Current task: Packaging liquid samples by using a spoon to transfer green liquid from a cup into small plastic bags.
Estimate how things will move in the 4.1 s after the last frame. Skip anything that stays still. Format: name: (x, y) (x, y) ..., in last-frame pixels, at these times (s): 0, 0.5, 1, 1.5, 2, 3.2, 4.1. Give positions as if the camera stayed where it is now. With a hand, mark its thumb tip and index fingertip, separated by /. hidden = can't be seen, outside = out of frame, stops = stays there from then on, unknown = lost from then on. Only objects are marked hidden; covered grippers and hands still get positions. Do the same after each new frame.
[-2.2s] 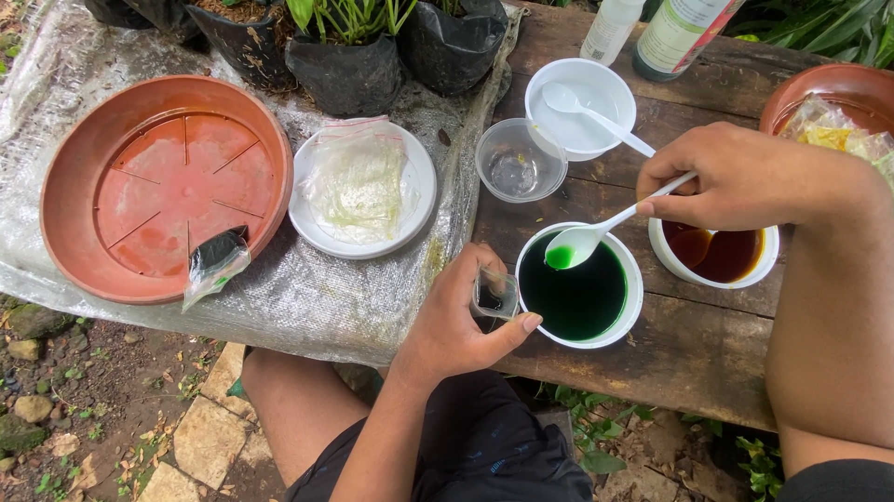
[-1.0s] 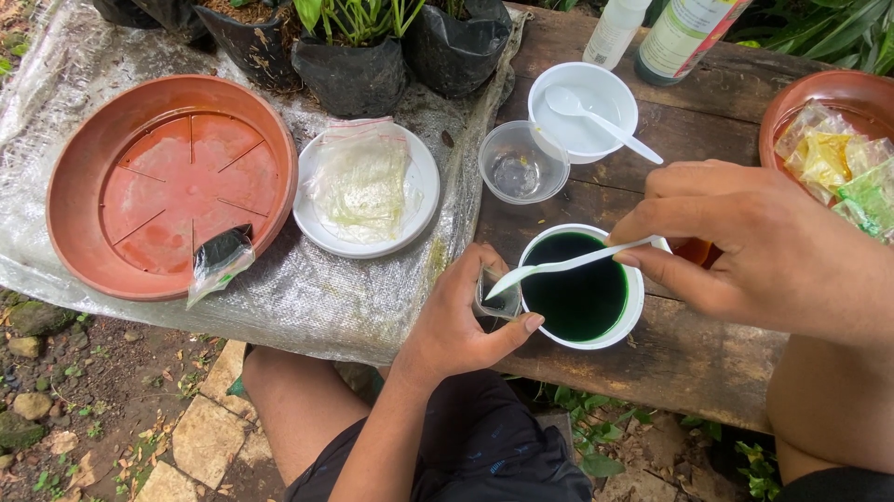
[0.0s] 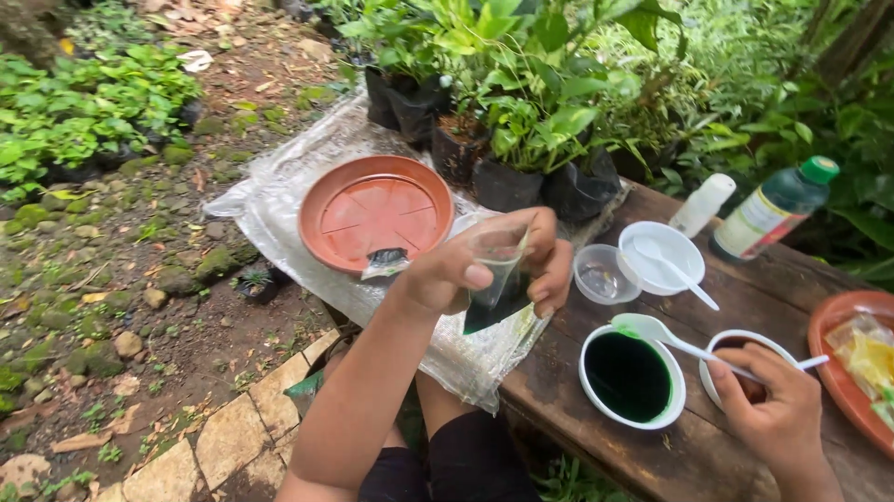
green-stained white plastic spoon: (676, 343) (662, 346) (669, 362) (652, 360) (655, 362) (636, 357) (662, 379)
small clear plastic bag: (497, 279) (573, 265) (652, 309) (578, 322) (566, 337) stops
left hand: (490, 281)/(521, 261) (588, 275)/(612, 242) (679, 336)/(660, 310) (606, 345)/(580, 315) (595, 362)/(567, 328) (600, 371)/(570, 331) (593, 369)/(563, 338)
right hand: (711, 366)/(709, 360) (694, 365)/(690, 363) (695, 370)/(689, 375) (689, 374)/(680, 373) (685, 374)/(681, 373) (667, 373)/(669, 363) (695, 408)/(701, 395)

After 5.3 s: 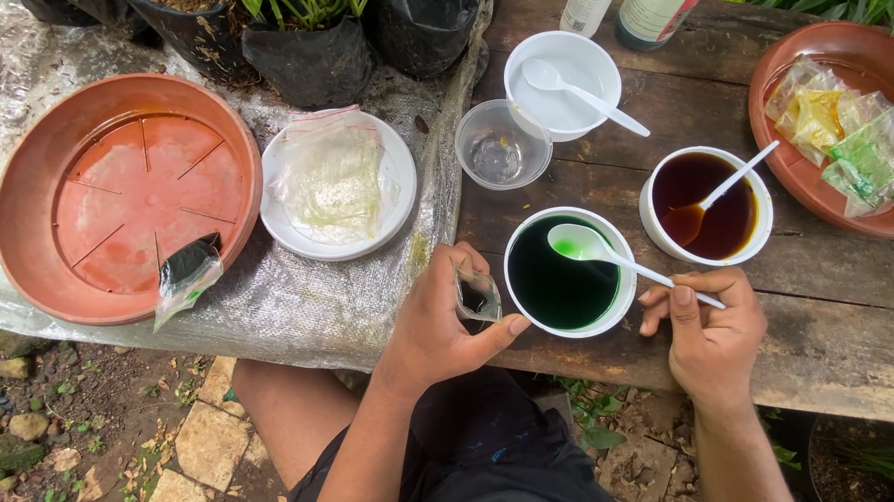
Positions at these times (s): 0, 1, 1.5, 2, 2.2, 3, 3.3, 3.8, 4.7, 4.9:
green-stained white plastic spoon: (624, 262) (618, 274) (609, 291) (603, 304) (604, 309) (599, 283) (568, 302) (560, 312) (617, 267) (612, 272)
right hand: (679, 284)/(679, 286) (675, 285)/(673, 292) (663, 298)/(667, 310) (660, 311)/(662, 317) (660, 312)/(658, 317) (675, 296)/(675, 296) (637, 338)/(632, 328) (630, 367)/(621, 350) (666, 294)/(656, 280) (666, 293)/(652, 284)

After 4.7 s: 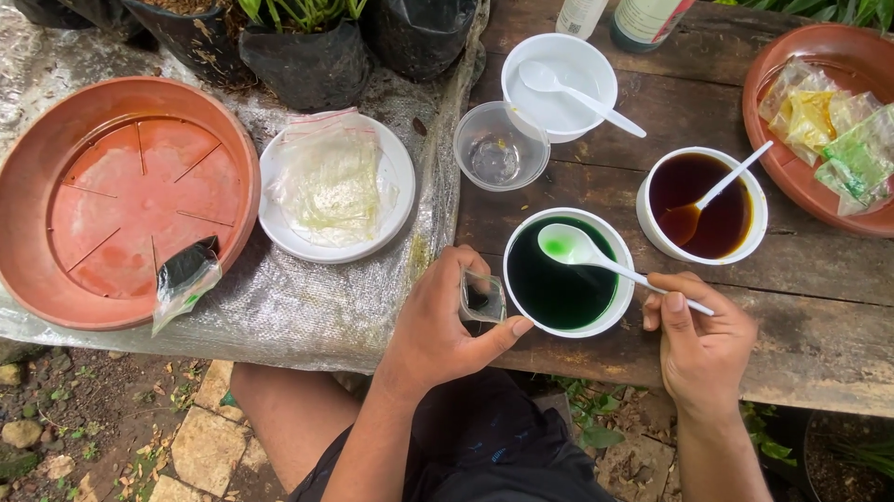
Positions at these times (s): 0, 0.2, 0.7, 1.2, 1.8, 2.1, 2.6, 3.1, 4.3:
green-stained white plastic spoon: (615, 266) (610, 271) (600, 284) (597, 294) (607, 306) (614, 298) (579, 299) (559, 328) (612, 280)
right hand: (664, 292)/(653, 278) (663, 291)/(649, 283) (653, 300)/(639, 296) (650, 307)/(636, 304) (668, 311)/(651, 311) (678, 316)/(664, 313) (655, 318)/(641, 313) (624, 368)/(607, 360) (668, 293)/(656, 282)

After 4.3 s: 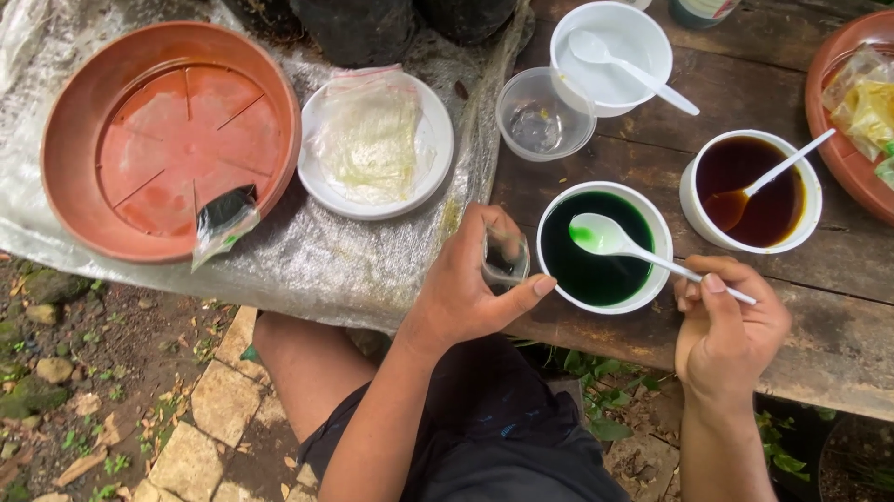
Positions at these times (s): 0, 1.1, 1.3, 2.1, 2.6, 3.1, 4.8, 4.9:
green-stained white plastic spoon: (648, 257) (622, 255) stops
small clear plastic bag: (504, 258) (428, 248) (435, 246) (490, 250) (490, 261) (484, 264) (490, 252) (489, 253)
left hand: (549, 280)/(508, 241) (483, 271)/(448, 218) (490, 269)/(458, 219) (539, 272)/(508, 236) (534, 272)/(495, 242) (530, 271)/(485, 249) (532, 263)/(497, 238) (533, 265)/(495, 241)
right hand: (705, 276)/(693, 264) (734, 278)/(753, 281) (738, 278)/(753, 282) (552, 487)/(538, 464) (456, 416)/(454, 351) (428, 316)/(445, 295) unknown

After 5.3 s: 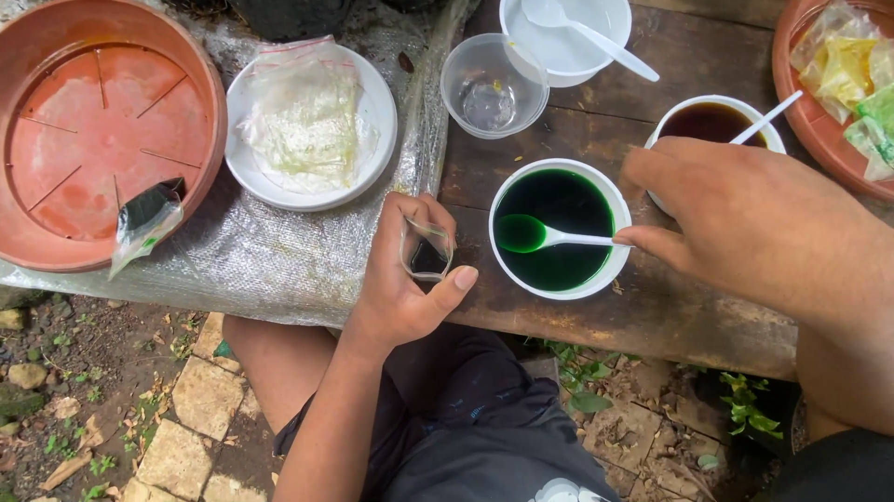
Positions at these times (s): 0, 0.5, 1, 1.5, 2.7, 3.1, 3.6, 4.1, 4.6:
green-stained white plastic spoon: (573, 238) (569, 239) (568, 245) (569, 236) (586, 218) (591, 215) (583, 218) (540, 240) (515, 253)
small clear plastic bag: (426, 251) (424, 249) (425, 250) (426, 250) (437, 255) (437, 255) (441, 255) (448, 258) (452, 268)
left hand: (472, 267)/(428, 242) (470, 266)/(426, 241) (471, 268)/(427, 243) (472, 268)/(426, 243) (484, 273)/(433, 241) (485, 274)/(434, 241) (489, 277)/(437, 240) (497, 281)/(453, 234) (498, 283)/(456, 220)
right hand: (620, 240)/(650, 205) (632, 242)/(626, 224) (631, 262)/(616, 242) (618, 254)/(596, 231) (627, 229)/(622, 220) (634, 223)/(628, 221) (632, 232)/(615, 214) (584, 269)/(565, 235) (564, 288)/(544, 251)

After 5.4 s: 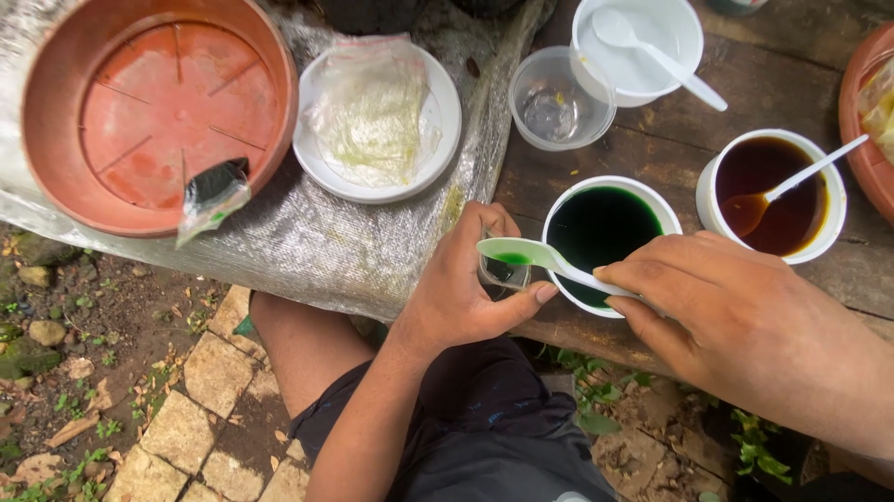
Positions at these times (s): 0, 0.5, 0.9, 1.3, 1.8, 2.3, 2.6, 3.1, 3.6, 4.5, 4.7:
green-stained white plastic spoon: (568, 272) (645, 225) (626, 265) (626, 250) stops
small clear plastic bag: (503, 269) (422, 268) (324, 301) (467, 234) (483, 243) (480, 246) (480, 245) (480, 245) (480, 232) stops
clean white plastic spoon: (655, 53) (655, 53) (655, 53) (655, 53) (656, 52) (668, 47) (677, 38) (689, 34) (602, 189) (561, 231) (558, 239)
left hand: (550, 288)/(501, 244) (450, 306)/(434, 234) (317, 371)/(372, 217) (519, 255)/(475, 215) (524, 261)/(485, 238) (522, 265)/(484, 239) (521, 264)/(483, 238) (525, 262)/(485, 234) (528, 258)/(484, 217) (526, 254)/(483, 205) (529, 254)/(483, 209)
right hand: (618, 322)/(601, 272) (695, 262)/(686, 241) (669, 259)/(670, 212) (700, 122)/(713, 86) (688, 107)/(690, 86) (711, 95)/(716, 78) (721, 88)/(728, 66) (744, 91)/(758, 68) (708, 227)/(705, 174) (702, 259)/(672, 222) (710, 271)/(670, 225)

